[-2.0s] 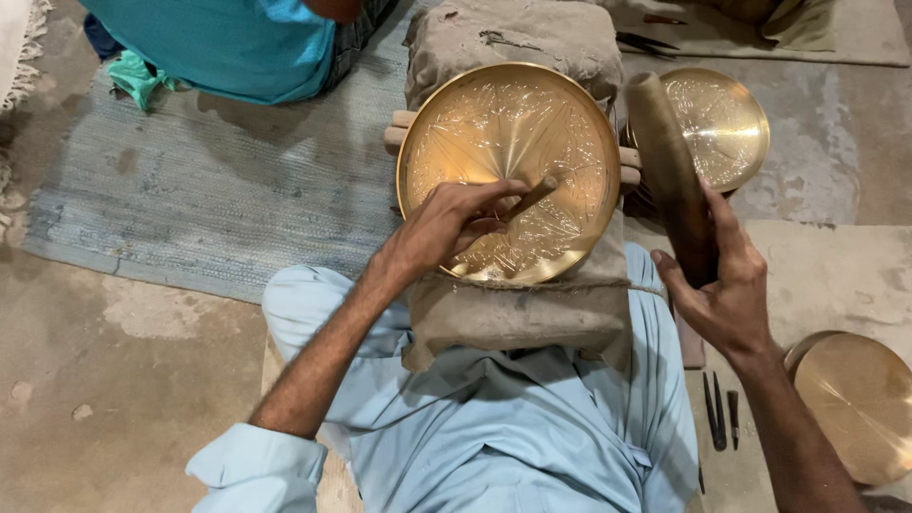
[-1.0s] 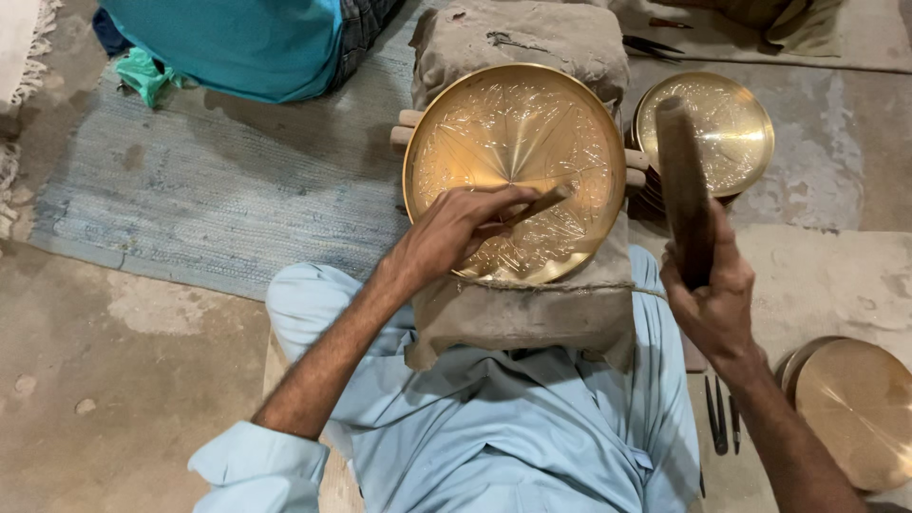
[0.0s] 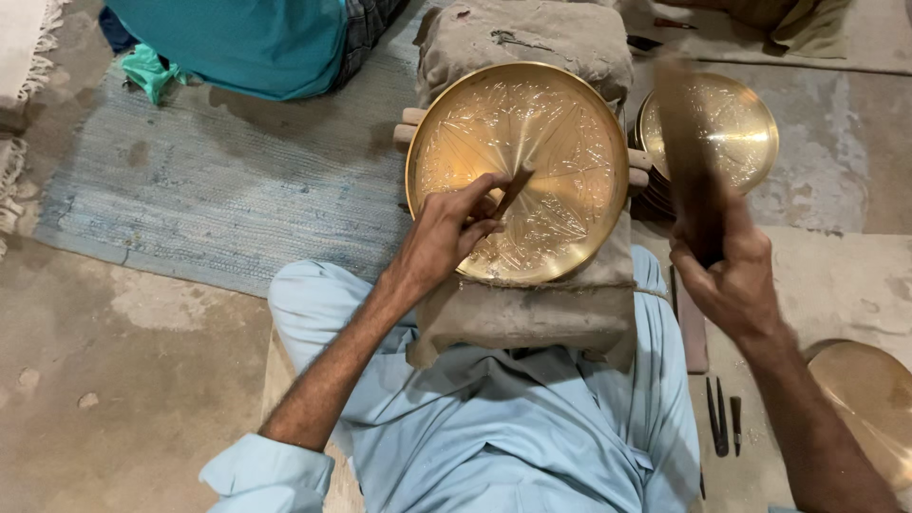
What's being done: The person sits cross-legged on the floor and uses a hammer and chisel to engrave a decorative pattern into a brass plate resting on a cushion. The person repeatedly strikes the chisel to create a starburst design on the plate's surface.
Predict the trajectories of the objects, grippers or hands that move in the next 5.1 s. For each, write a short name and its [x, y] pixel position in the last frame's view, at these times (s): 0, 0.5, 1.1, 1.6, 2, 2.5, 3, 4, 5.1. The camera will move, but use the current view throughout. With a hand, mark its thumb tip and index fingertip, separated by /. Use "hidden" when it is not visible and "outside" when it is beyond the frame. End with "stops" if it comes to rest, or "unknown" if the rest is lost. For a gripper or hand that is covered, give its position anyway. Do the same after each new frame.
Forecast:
small metal chisel: [512, 192] [533, 210] [520, 204] [531, 220] [509, 197] [486, 195] [472, 205] [389, 235] [518, 161]
long wooden mallet stick: [691, 171] [675, 234] [656, 240] [626, 241] [675, 175] [645, 176] [634, 179] [660, 91] [672, 159]
left hand: [501, 227]/[511, 183] [498, 238]/[527, 198] [499, 237]/[521, 190] [494, 246]/[533, 208] [491, 229]/[507, 184] [478, 227]/[485, 181] [475, 229]/[469, 184] [419, 268]/[391, 228] [510, 196]/[516, 148]
right hand: [678, 235]/[707, 158] [670, 270]/[700, 208] [663, 278]/[667, 208] [662, 287]/[657, 227] [663, 234]/[700, 154] [659, 205]/[630, 147] [645, 207]/[619, 157] [628, 138]/[653, 112] [684, 218]/[699, 141]

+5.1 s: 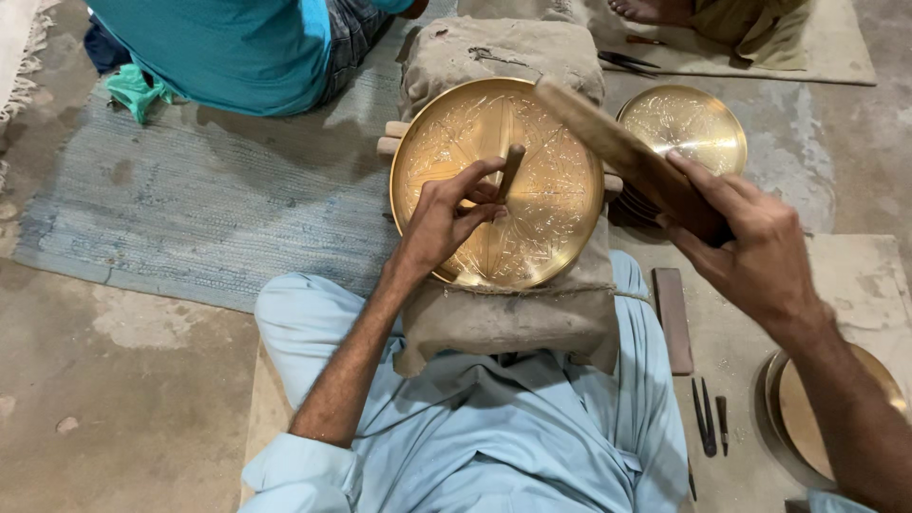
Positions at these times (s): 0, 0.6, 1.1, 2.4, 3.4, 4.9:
small metal chisel: [507, 175] [509, 177] [501, 176] [503, 182] [507, 193] [501, 196]
long wooden mallet stick: [653, 174] [662, 172] [661, 165] [650, 151] [637, 138] [652, 175]
left hand: [500, 209]/[505, 163] [500, 209]/[507, 165] [497, 205]/[501, 161] [503, 218]/[500, 173] [507, 228]/[506, 183] [504, 230]/[500, 185]
right hand: [666, 230]/[678, 157] [679, 208]/[657, 143] [679, 201]/[652, 137] [673, 196]/[653, 120] [674, 199]/[662, 113] [674, 203]/[641, 139]

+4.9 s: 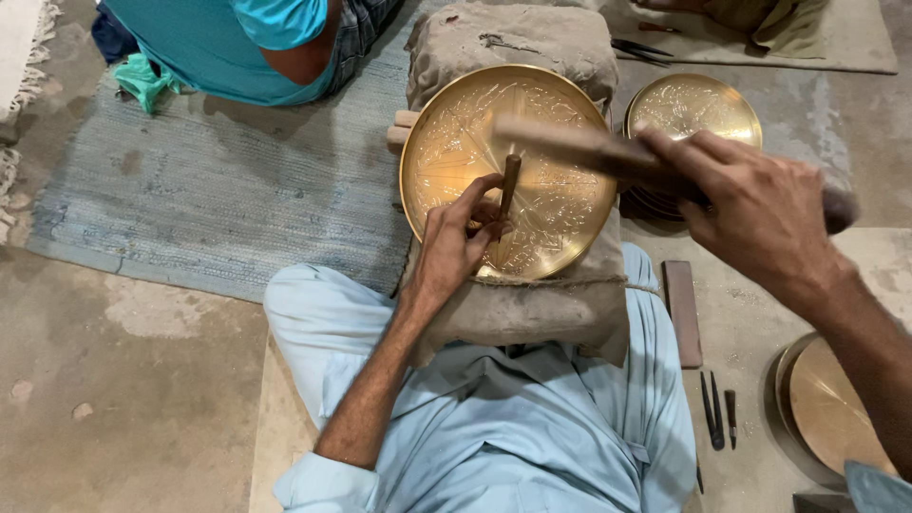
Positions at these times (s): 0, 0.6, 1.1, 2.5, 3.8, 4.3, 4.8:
small metal chisel: [507, 190] [511, 193] [511, 195] [472, 174] [546, 197] [523, 171] [528, 185]
long wooden mallet stick: [664, 168] [651, 150] [665, 177] [683, 190] [684, 209] [650, 186] [641, 195]
left hand: [510, 224]/[507, 178] [512, 230]/[509, 181] [509, 229]/[511, 186] [484, 202]/[474, 162] [517, 223]/[555, 179] [506, 204]/[518, 160] [502, 212]/[522, 172]
right hand: [686, 197]/[653, 130] [675, 205]/[657, 122] [681, 216]/[648, 153] [675, 255]/[693, 185] [681, 260]/[719, 195] [678, 235]/[671, 168] [667, 230]/[659, 172]

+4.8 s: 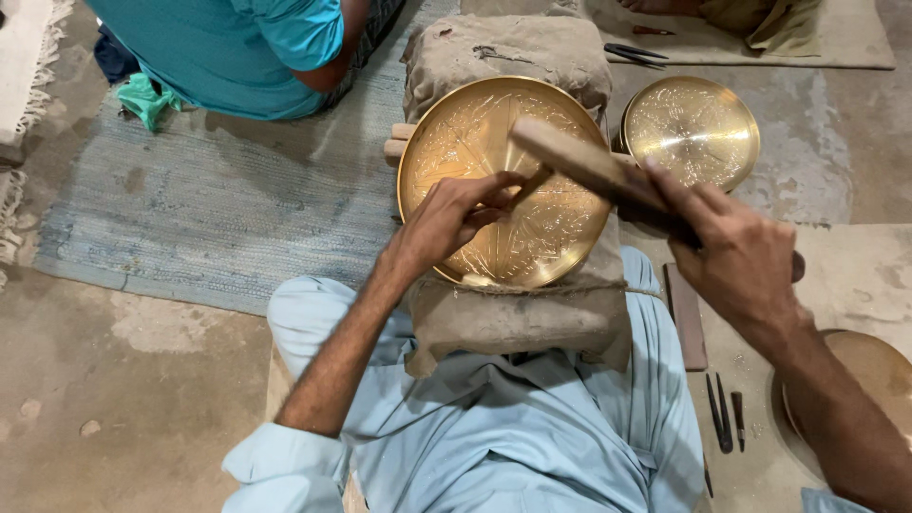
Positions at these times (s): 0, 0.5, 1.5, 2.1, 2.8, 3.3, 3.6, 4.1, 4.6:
small metal chisel: [527, 188] [497, 169] [472, 183] [520, 170] [537, 175] [545, 185] [560, 195] [568, 216] [529, 170]
long wooden mallet stick: [641, 195] [641, 96] [593, 102] [649, 107] [664, 167] [667, 179] [714, 197] [723, 264] [724, 267]
left hand: [503, 216]/[521, 176] [498, 203]/[491, 159] [498, 201]/[470, 173] [524, 201]/[518, 155] [520, 208]/[533, 161] [525, 214]/[548, 168] [529, 218]/[561, 180] [529, 227]/[568, 206] [522, 203]/[529, 158]
right hand: [669, 229]/[658, 172] [680, 157]/[662, 67] [634, 116]/[577, 68] [698, 166]/[675, 80] [701, 201]/[703, 141] [694, 217]/[704, 156] [687, 240]/[721, 190] [673, 278]/[703, 266] [670, 302]/[701, 280]

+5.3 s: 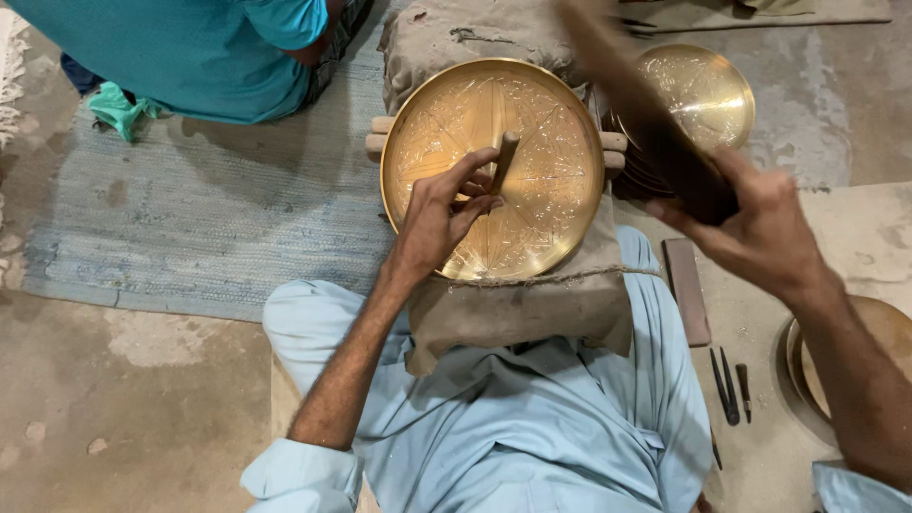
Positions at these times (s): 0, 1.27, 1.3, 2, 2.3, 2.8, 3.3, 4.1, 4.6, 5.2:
small metal chisel: [502, 165] [505, 163] [504, 166] [510, 171] [515, 175] [515, 176] [538, 193] [550, 240] [550, 201] [549, 220]
long wooden mallet stick: [663, 135] [600, 140] [595, 140] [651, 95] [671, 114] [664, 122] [690, 161] [633, 258] [674, 220] [708, 243]
left hand: [497, 201]/[501, 152] [500, 201]/[501, 156] [499, 200]/[502, 156] [501, 208]/[504, 160] [503, 211]/[511, 162] [503, 214]/[511, 163] [513, 222]/[538, 175] [521, 227]/[557, 226] [518, 220]/[555, 189] [508, 221]/[552, 205]
right hand: [657, 218]/[685, 162] [647, 182]/[659, 137] [654, 194]/[661, 153] [641, 169]/[671, 117] [640, 192]/[669, 144] [670, 193]/[688, 121] [669, 216]/[689, 184] [660, 250]/[661, 239] [667, 251]/[683, 231] [652, 252]/[666, 247]

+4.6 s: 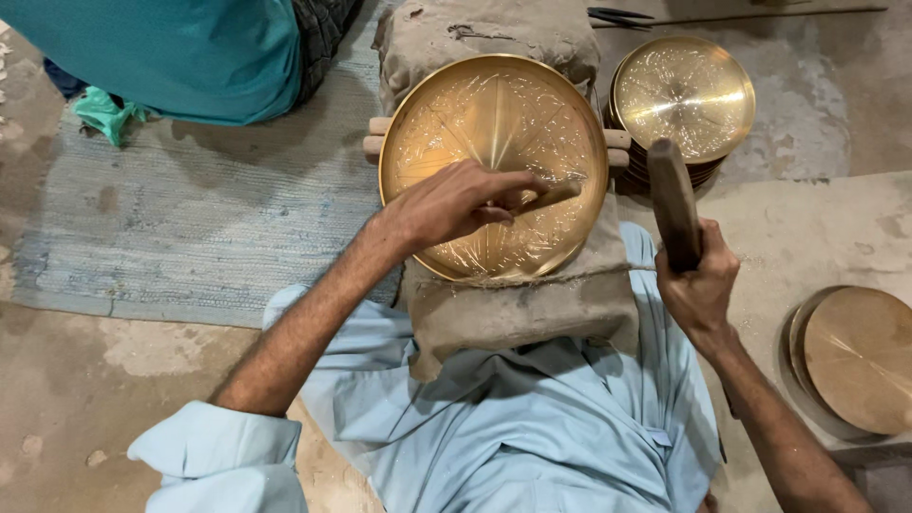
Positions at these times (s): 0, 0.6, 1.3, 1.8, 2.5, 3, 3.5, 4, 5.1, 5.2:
small metal chisel: [547, 198] [547, 217] [547, 210] [522, 184] [464, 167] [430, 177] [430, 178] [476, 162] [501, 167] [502, 169]
long wooden mallet stick: [675, 214] [710, 238] [716, 212] [699, 153] [644, 106] [621, 87] [553, 76] [637, 103] [657, 148] [658, 129]
left hand: [515, 218]/[552, 186] [505, 218]/[550, 202] [513, 219]/[547, 195] [497, 213]/[519, 166] [465, 202]/[455, 155] [463, 200]/[428, 170] [461, 196]/[429, 177] [488, 195]/[475, 155] [492, 206]/[497, 155] [492, 207]/[494, 154]
right hand: [668, 246]/[685, 225] [653, 248]/[667, 242] [659, 240]/[678, 220] [672, 211]/[688, 171] [651, 117]/[579, 74] [602, 88]/[526, 70] [578, 91]/[522, 33] [658, 130]/[604, 64] [684, 171]/[648, 116] [676, 164]/[672, 98]

